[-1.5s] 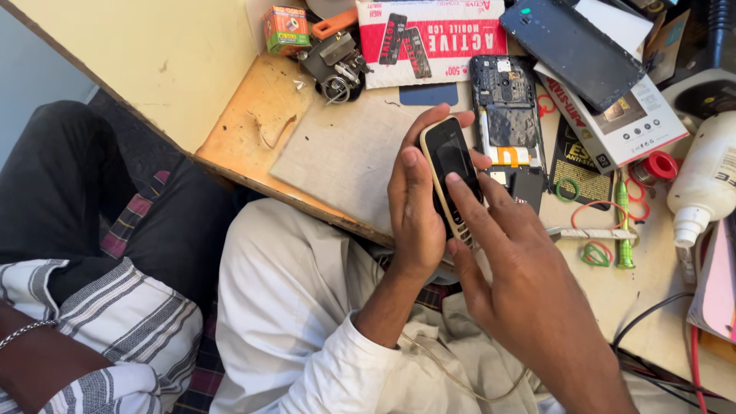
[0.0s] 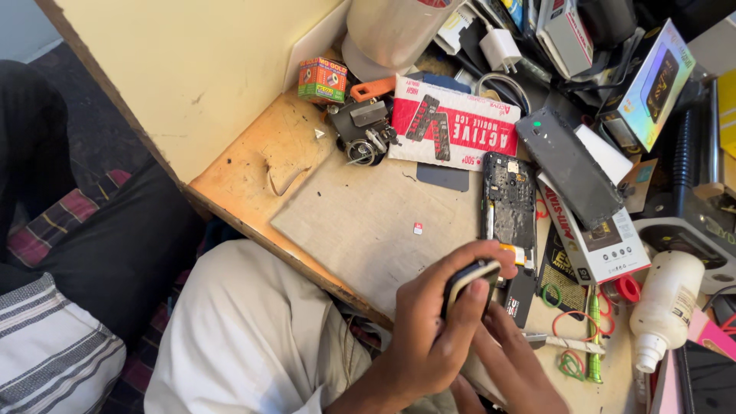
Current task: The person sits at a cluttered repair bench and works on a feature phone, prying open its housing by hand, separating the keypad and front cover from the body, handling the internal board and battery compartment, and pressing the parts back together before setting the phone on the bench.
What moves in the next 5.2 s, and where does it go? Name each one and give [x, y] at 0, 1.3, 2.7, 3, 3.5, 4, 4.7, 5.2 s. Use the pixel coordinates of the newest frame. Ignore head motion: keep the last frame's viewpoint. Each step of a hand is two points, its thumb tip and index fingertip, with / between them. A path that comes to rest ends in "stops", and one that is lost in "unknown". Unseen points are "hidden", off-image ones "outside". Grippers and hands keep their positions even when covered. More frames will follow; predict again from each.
black and gold feature phone: [469, 293] [454, 298] [507, 287] [512, 287] [542, 293] [542, 302] [560, 318] [554, 315]
left hand: [485, 279]/[499, 245] [426, 259]/[447, 241] [464, 282]/[470, 266] [469, 287]/[471, 271] [482, 301]/[489, 264] [489, 292]/[496, 262] [544, 374]/[541, 364] [536, 375]/[540, 328]
right hand: [460, 367]/[467, 307] [483, 316]/[477, 285] [564, 301]/[572, 260] [566, 303]/[572, 251] [609, 320]/[632, 261] [586, 318]/[632, 255] [621, 344]/[630, 295] [551, 392]/[556, 363]

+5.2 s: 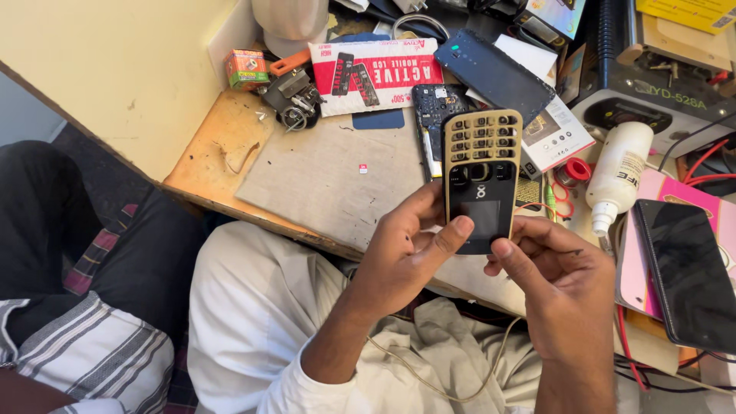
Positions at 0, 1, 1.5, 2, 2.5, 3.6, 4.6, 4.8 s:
black and gold feature phone: [481, 182] [454, 200] [467, 219] [462, 223] [459, 227] outside outside outside
left hand: [464, 225]/[470, 195] [451, 223]/[461, 210] [465, 244]/[473, 230] [487, 278]/[484, 250] [475, 265]/[472, 240] outside outside outside
right hand: [498, 247]/[502, 225] [482, 274]/[500, 234] [504, 285]/[518, 261] [510, 287]/[512, 261] [504, 281]/[508, 253] outside outside outside

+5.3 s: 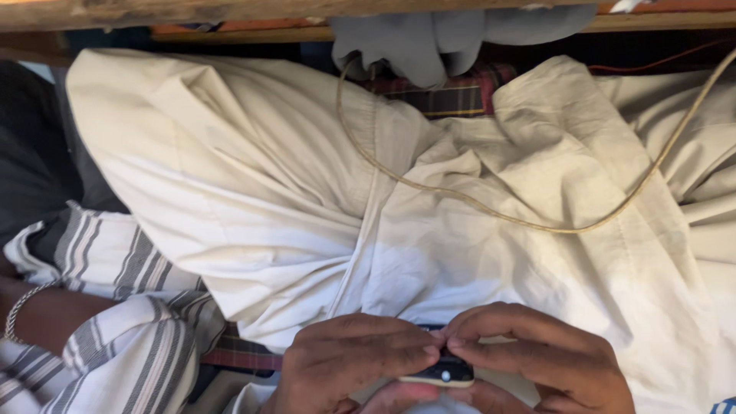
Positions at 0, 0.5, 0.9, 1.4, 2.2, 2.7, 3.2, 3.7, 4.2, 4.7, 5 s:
black and gold feature phone: [439, 368] [420, 348] [450, 353] [476, 368] [533, 256] outside hidden hidden hidden hidden hidden
left hand: [430, 396]/[427, 354] [378, 354]/[379, 319] [418, 374]/[432, 334] [429, 395]/[431, 354] [452, 285]/[471, 258] [553, 366]/[550, 291] unknown
right hand: [464, 394]/[457, 351] [423, 376]/[430, 326] [466, 369]/[462, 338] [477, 394]/[476, 343] [513, 301]/[524, 271] [679, 293]/outside unknown

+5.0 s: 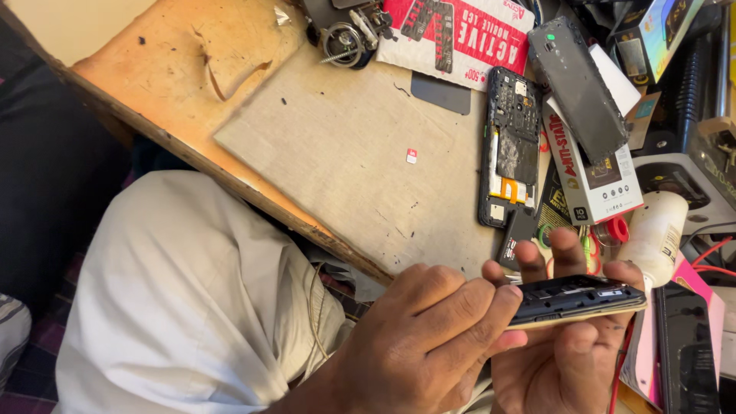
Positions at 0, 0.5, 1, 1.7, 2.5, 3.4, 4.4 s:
black and gold feature phone: [546, 306] [536, 306] [525, 298] [475, 292] [508, 310] [568, 332] [524, 318]
left hand: [521, 343]/[512, 294] [499, 324]/[501, 284] [507, 313]/[488, 279] [447, 321]/[444, 277] [520, 345]/[519, 297] [584, 357]/[588, 316] [504, 326]/[534, 299]
right hand: [579, 338]/[611, 282] [569, 319]/[565, 294] [552, 294]/[550, 285] [530, 296]/[523, 278] [525, 326]/[524, 295] [576, 350]/[568, 295] [532, 346]/[561, 322]

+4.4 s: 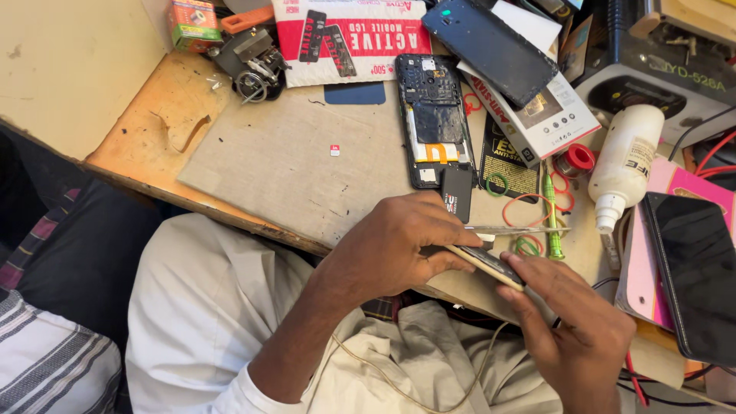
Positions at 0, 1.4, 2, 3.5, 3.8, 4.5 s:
black and gold feature phone: [481, 260] [392, 213] [344, 211] [382, 163] [395, 160] [411, 179]
left hand: [461, 271]/[478, 239] [367, 191]/[342, 130] [274, 210]/[308, 129] [316, 136]/[351, 53] [343, 136]/[377, 76] [324, 156]/[403, 68]
right hand: [505, 288]/[518, 255] [421, 270]/[447, 244] [390, 302]/[397, 249] [372, 161]/[383, 55] [387, 170]/[406, 69] [423, 177]/[428, 81]

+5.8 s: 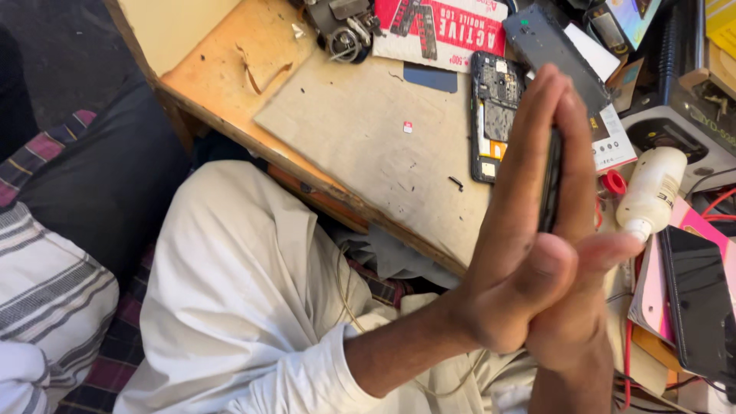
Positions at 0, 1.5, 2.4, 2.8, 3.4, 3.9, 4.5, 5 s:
black and gold feature phone: [551, 190] [462, 227] [451, 212] [419, 184] [419, 183] [420, 160] [416, 157] [415, 153]
left hand: [556, 232]/[543, 106] [447, 235]/[459, 209] [417, 207]/[427, 170] [380, 169]/[389, 154] [388, 210]/[386, 190] [397, 209]/[415, 166] [425, 209]/[410, 134] [429, 190]/[396, 121]
right hand: [628, 247]/[568, 90] [476, 251]/[493, 218] [477, 251]/[491, 216] [451, 219]/[468, 189] [452, 173]/[456, 138] [448, 160]/[452, 125] [463, 165]/[451, 155] [426, 228]/[438, 177]

